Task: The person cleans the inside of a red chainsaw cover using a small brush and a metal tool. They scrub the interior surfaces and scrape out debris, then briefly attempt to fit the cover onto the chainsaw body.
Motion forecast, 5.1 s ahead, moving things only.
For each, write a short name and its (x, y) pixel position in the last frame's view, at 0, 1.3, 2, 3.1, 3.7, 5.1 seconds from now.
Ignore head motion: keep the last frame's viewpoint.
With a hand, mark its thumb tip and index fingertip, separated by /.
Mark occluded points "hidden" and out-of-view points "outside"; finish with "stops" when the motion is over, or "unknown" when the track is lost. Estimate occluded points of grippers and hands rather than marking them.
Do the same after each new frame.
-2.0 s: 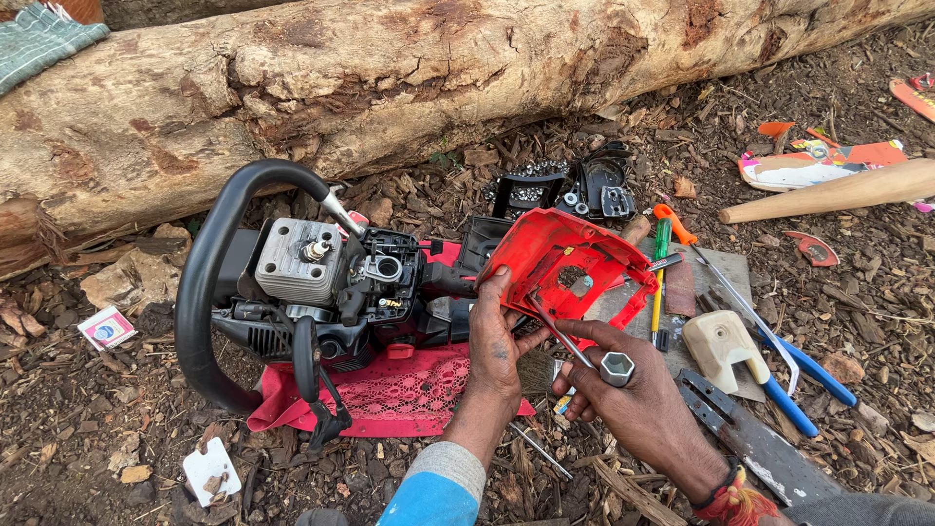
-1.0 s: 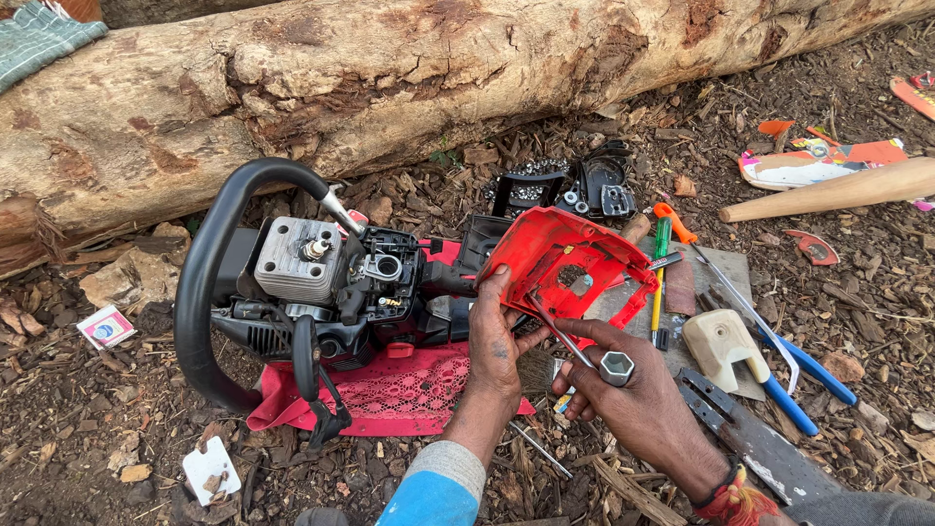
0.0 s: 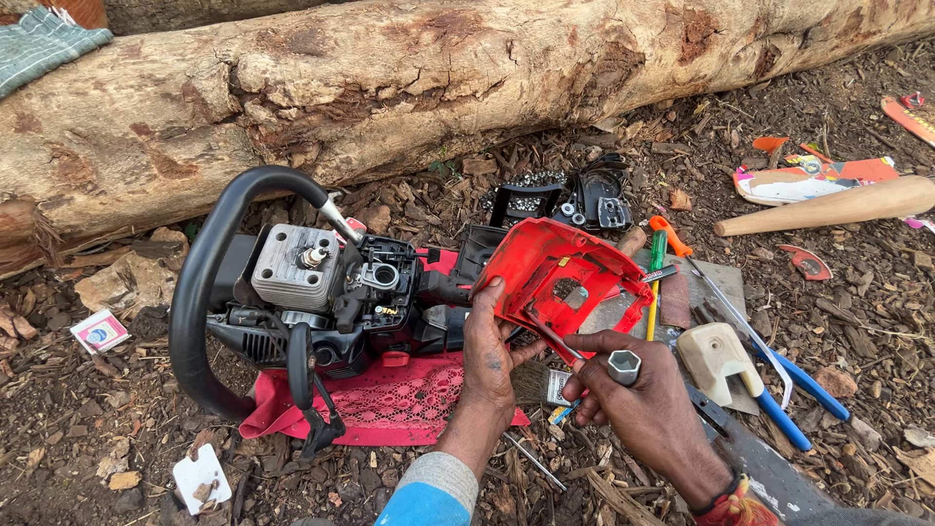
red chainsaw cover: (562, 282) (560, 284) (559, 283) (560, 283) (635, 335) (533, 255)
metal T-shaped socket wrench: (584, 359) (592, 353) (585, 355) (592, 367) (610, 449) (610, 449)
left hand: (492, 284)/(509, 276) (491, 287)/(506, 277) (487, 287)/(502, 277) (494, 281)/(511, 272) (581, 340)/(617, 300) (463, 270)/(477, 262)
right hand: (585, 367)/(566, 349) (593, 362)/(576, 351) (586, 360)/(566, 345) (602, 368)/(585, 372) (603, 396)/(593, 377) (603, 390)/(598, 380)

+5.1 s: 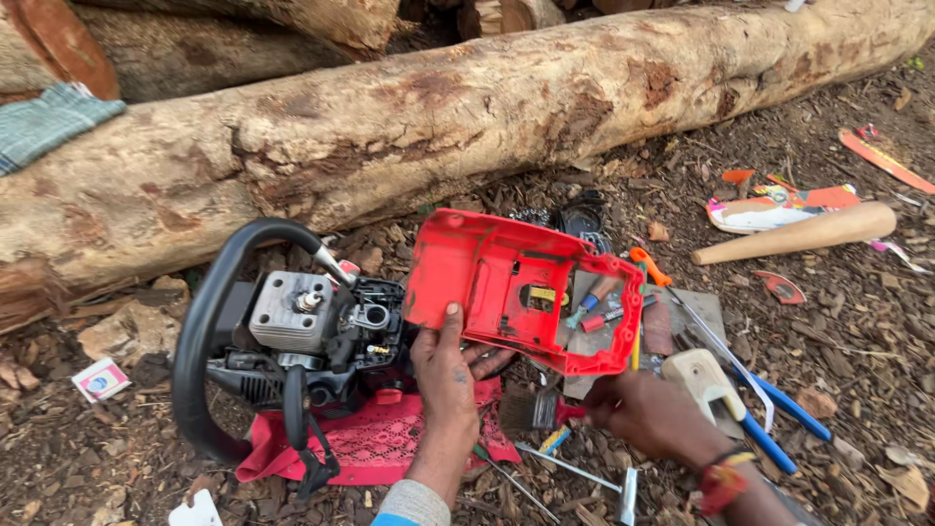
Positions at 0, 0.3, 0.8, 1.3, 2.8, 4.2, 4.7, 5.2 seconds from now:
red chainsaw cover: (519, 289) (500, 287) (513, 308) (535, 322) (569, 332) (568, 327) (568, 319) (555, 310)
red-handled paintbrush: (558, 411) (580, 394) (577, 391) (656, 340) (587, 394) (602, 383) (622, 374) (623, 370)
left hand: (452, 306)/(466, 298) (432, 321)/(454, 309) (463, 335)/(484, 322) (478, 327)/(512, 318) (495, 335)/(534, 323) (499, 329)/(521, 308) (503, 330)/(527, 312) (492, 321)/(525, 311)
right hand: (595, 419)/(590, 409) (590, 389)/(597, 377) (575, 381)/(590, 388) (665, 311)/(651, 312) (581, 375)/(571, 366) (589, 361)/(584, 359) (603, 348)/(599, 349) (603, 350)/(603, 329)

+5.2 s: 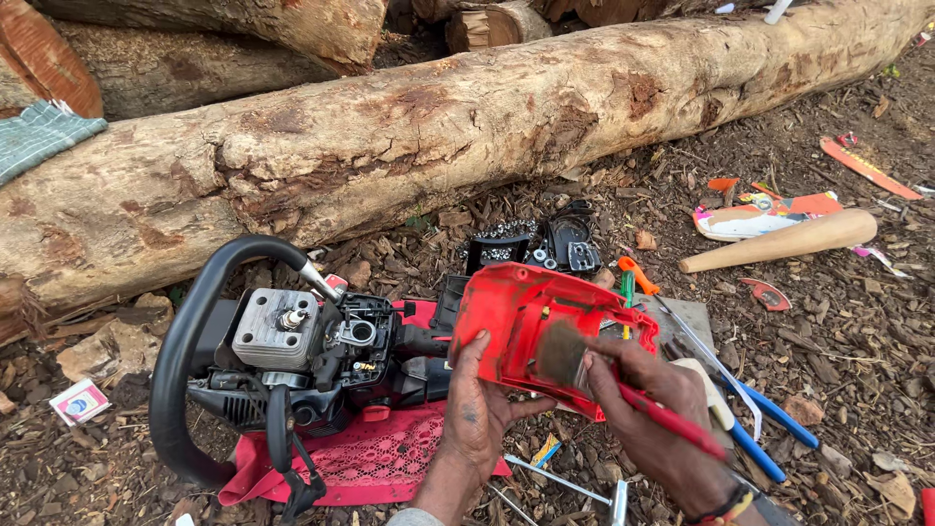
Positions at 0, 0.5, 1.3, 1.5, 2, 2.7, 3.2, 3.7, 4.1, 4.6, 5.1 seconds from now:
red chainsaw cover: (544, 321) (555, 330) (548, 326) (542, 329) (545, 330) (549, 325) (547, 337) (552, 342) (554, 321) (548, 329) (545, 328)
red-handled paintbrush: (611, 383) (596, 382) (584, 380) (575, 399) (572, 405) (622, 368) (612, 371) (596, 395) (584, 396) (609, 392) (596, 389)
left hand: (481, 333)/(515, 322) (494, 334)/(514, 320) (486, 335)/(512, 320) (476, 329)/(514, 327) (479, 330)/(519, 330) (487, 325)/(500, 316) (492, 326)/(501, 316) (514, 328)/(532, 314) (500, 325)/(516, 310) (500, 322)/(509, 304) (489, 320)/(506, 306)
right hand: (591, 361)/(592, 340) (578, 361)/(574, 336) (562, 366)/(564, 336) (558, 378)/(552, 356) (551, 395)/(539, 363) (606, 349)/(605, 324) (590, 354)/(594, 333) (584, 382)/(581, 373) (563, 387)/(558, 356) (589, 376)/(579, 363) (573, 378)/(565, 363)

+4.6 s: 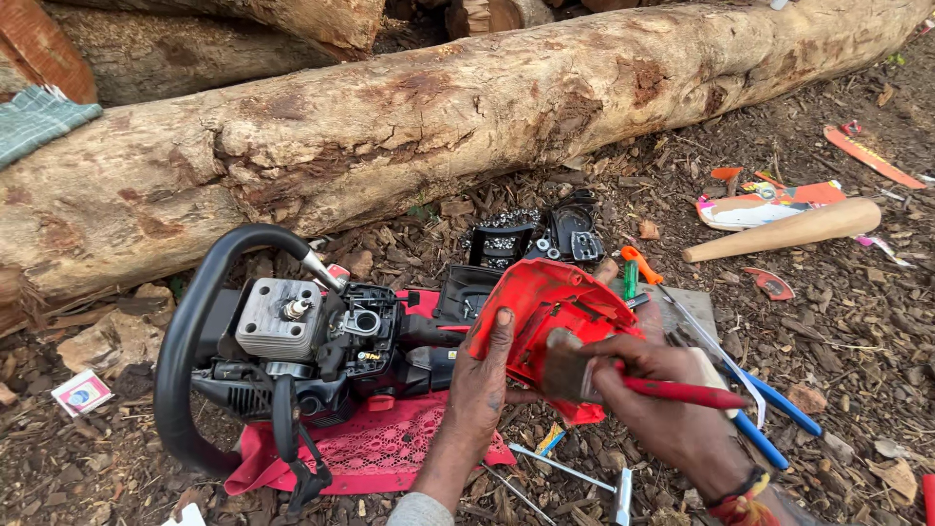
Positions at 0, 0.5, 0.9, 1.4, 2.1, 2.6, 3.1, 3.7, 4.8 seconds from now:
red-handled paintbrush: (614, 381) (600, 379) (604, 383) (587, 389) (584, 392) (579, 392) (583, 384) (576, 386) (570, 388)
left hand: (505, 312)/(512, 294) (493, 310)/(510, 296) (491, 317)/(507, 303) (484, 324)/(532, 319) (495, 321)/(508, 307) (503, 326)/(515, 313) (502, 330)/(519, 331) (499, 335)/(515, 336) (485, 328)/(510, 325)
right hand: (594, 366)/(583, 352) (577, 367)/(569, 353) (587, 353)/(577, 342) (561, 374)/(551, 368) (553, 383)/(552, 362) (539, 403)/(538, 363) (543, 387)/(552, 354) (535, 395)/(542, 365) (538, 399)/(541, 371)

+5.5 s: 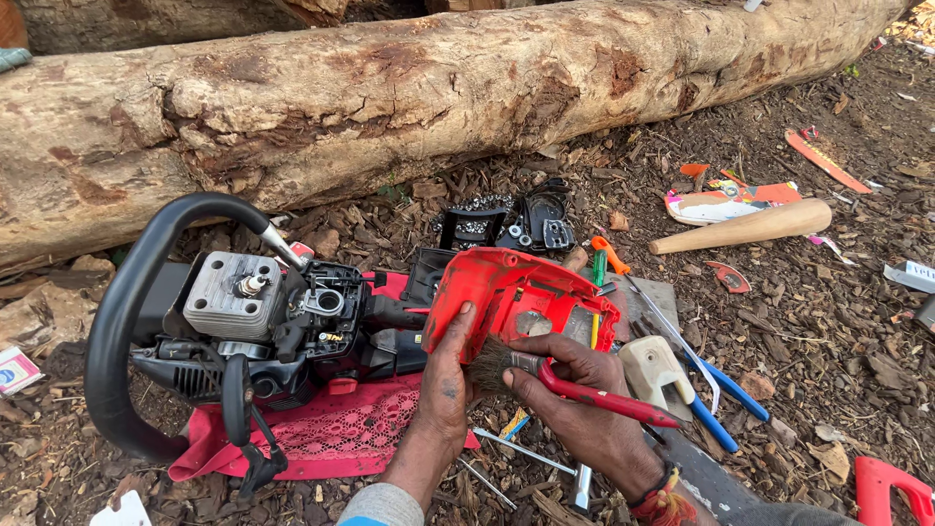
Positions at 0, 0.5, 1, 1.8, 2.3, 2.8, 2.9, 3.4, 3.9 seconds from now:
red-handled paintbrush: (548, 371) (547, 363) (553, 363) (580, 349) (564, 360) (585, 361) (597, 338) (612, 351) (579, 362)
left hand: (462, 310)/(487, 308) (470, 309)/(491, 296) (473, 298)/(498, 278) (483, 304)/(499, 286) (481, 304)/(507, 283) (483, 306)/(495, 292) (483, 307)/(492, 294) (475, 304)/(500, 297) (473, 303)/(500, 305)
right hand: (512, 380)/(515, 351) (516, 373)/(517, 354) (521, 368)/(520, 350) (554, 349)/(555, 341) (536, 355)/(529, 346) (558, 341)/(549, 346) (568, 326)/(560, 324) (580, 334)/(576, 330) (539, 360)/(538, 343)

